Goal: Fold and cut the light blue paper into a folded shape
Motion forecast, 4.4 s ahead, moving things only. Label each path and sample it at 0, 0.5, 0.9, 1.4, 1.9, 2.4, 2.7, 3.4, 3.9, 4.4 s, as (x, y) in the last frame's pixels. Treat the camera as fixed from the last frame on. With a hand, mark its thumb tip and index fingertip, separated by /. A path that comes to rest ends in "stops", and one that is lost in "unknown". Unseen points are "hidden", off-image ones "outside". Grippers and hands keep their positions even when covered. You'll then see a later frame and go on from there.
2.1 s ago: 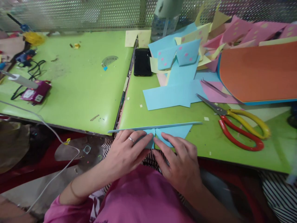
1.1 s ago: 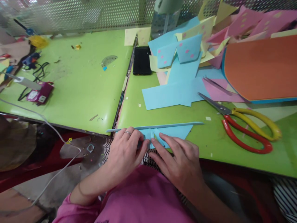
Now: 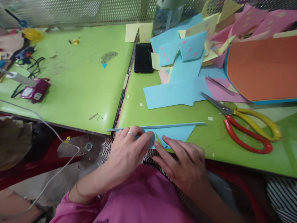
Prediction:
light blue folded paper with a center notch: (155, 133) (155, 133) (155, 133) (155, 133) (162, 123) (161, 122) (161, 122) (164, 125) (164, 124) (163, 124)
left hand: (148, 140)/(151, 134) (149, 140)/(152, 133) (148, 141)/(151, 132) (140, 143)/(146, 133) (153, 140)/(155, 124) (149, 149)/(152, 134) (148, 154)/(149, 135) (159, 138)/(162, 131) (155, 144)/(159, 134) (152, 144)/(156, 136)
right hand: (155, 154)/(155, 143) (153, 156)/(153, 143) (154, 154)/(154, 144) (155, 151)/(153, 144) (156, 145)/(159, 131) (154, 146)/(160, 131) (155, 145)/(160, 130) (166, 147)/(171, 135) (160, 153)/(164, 135) (150, 153)/(157, 134)

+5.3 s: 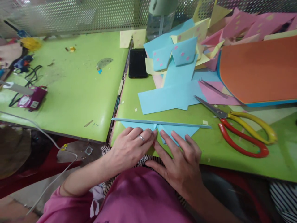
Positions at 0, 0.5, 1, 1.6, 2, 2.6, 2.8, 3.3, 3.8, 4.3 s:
light blue folded paper with a center notch: (157, 129) (157, 128) (157, 129) (158, 128) (158, 128) (157, 129) (157, 129) (158, 130) (156, 131) (157, 138)
left hand: (148, 142)/(155, 131) (148, 139)/(156, 130) (146, 139)/(154, 127) (148, 138)/(157, 126) (144, 134)/(154, 126) (143, 136)/(154, 129) (145, 139)/(154, 129) (148, 138)/(154, 126) (141, 135)/(153, 127) (148, 157)/(155, 148)
right hand: (146, 158)/(152, 140) (146, 157)/(153, 141) (146, 157)/(153, 141) (147, 157)/(153, 141) (147, 156)/(152, 141) (147, 156)/(151, 140) (147, 159)/(151, 142) (146, 157)/(149, 141) (167, 154)/(168, 140) (163, 156)/(167, 150)

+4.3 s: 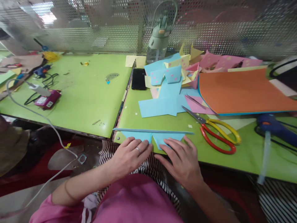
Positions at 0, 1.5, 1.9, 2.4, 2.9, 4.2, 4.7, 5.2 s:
light blue folded paper with a center notch: (153, 136) (161, 124) (166, 136) (165, 146) (164, 149) (164, 148) (152, 136) (150, 135)
left hand: (146, 152)/(151, 144) (146, 122)/(151, 126) (151, 133)/(155, 133) (149, 136)/(155, 136) (149, 135)/(152, 135) (156, 139)/(158, 133) (139, 133)/(143, 122) (139, 124)/(143, 120)
right hand: (158, 152)/(160, 146) (200, 144)/(265, 109) (169, 125)/(171, 114) (166, 127)/(164, 115) (165, 130)/(163, 116) (162, 133)/(162, 120) (183, 129)/(181, 126) (183, 139)/(186, 136)

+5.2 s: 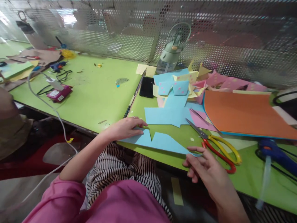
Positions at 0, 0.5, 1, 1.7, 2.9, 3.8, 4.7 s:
left hand: (143, 130)/(147, 127) (130, 144)/(131, 130) (122, 139)/(125, 134) (123, 134)/(129, 127) (142, 149)/(154, 143) (145, 152)/(152, 146) (147, 152)/(153, 149)
right hand: (185, 151)/(188, 148) (183, 157)/(187, 154) (183, 156)/(186, 155) (187, 150)/(188, 151) (160, 152)/(160, 145) (163, 150)/(162, 145) (163, 146)/(164, 149)

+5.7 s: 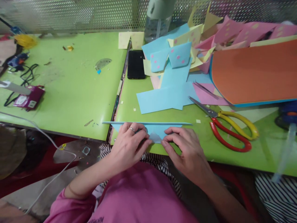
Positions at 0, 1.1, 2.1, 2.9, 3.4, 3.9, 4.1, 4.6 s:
left hand: (150, 139)/(147, 139) (151, 146)/(153, 141) (148, 148)/(152, 143) (149, 151)/(157, 142) (149, 151)/(158, 143) (125, 142)/(129, 138) (132, 143)/(137, 136) (143, 133)/(144, 131)
right hand: (164, 140)/(165, 142) (163, 138)/(162, 136) (163, 140)/(156, 134) (165, 154)/(161, 141) (172, 161)/(171, 147) (169, 145)/(166, 140) (165, 141)/(163, 134) (156, 138)/(155, 132)

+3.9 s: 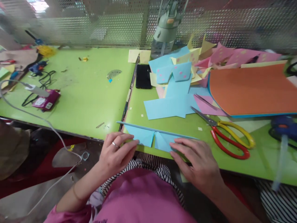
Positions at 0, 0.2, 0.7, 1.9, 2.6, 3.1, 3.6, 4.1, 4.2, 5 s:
light blue folded paper with a center notch: (155, 137) (154, 138) (154, 137) (156, 138) (156, 137) (157, 138) (156, 142) (153, 144) (154, 147) (160, 138)
left hand: (134, 145)/(138, 141) (140, 147)/(146, 140) (149, 137)/(150, 136) (151, 143)/(158, 139) (151, 144)/(157, 139) (151, 145)/(155, 133) (150, 149)/(153, 136) (132, 149)/(132, 124) (128, 148)/(130, 126) (126, 134)/(129, 124)
right hand: (174, 150)/(171, 144) (171, 146)/(168, 140) (161, 143)/(161, 138) (165, 151)/(158, 142) (165, 156)/(157, 147) (179, 151)/(182, 133) (178, 152)/(176, 143) (180, 158)/(175, 142) (182, 158)/(174, 144) (189, 145)/(185, 135)

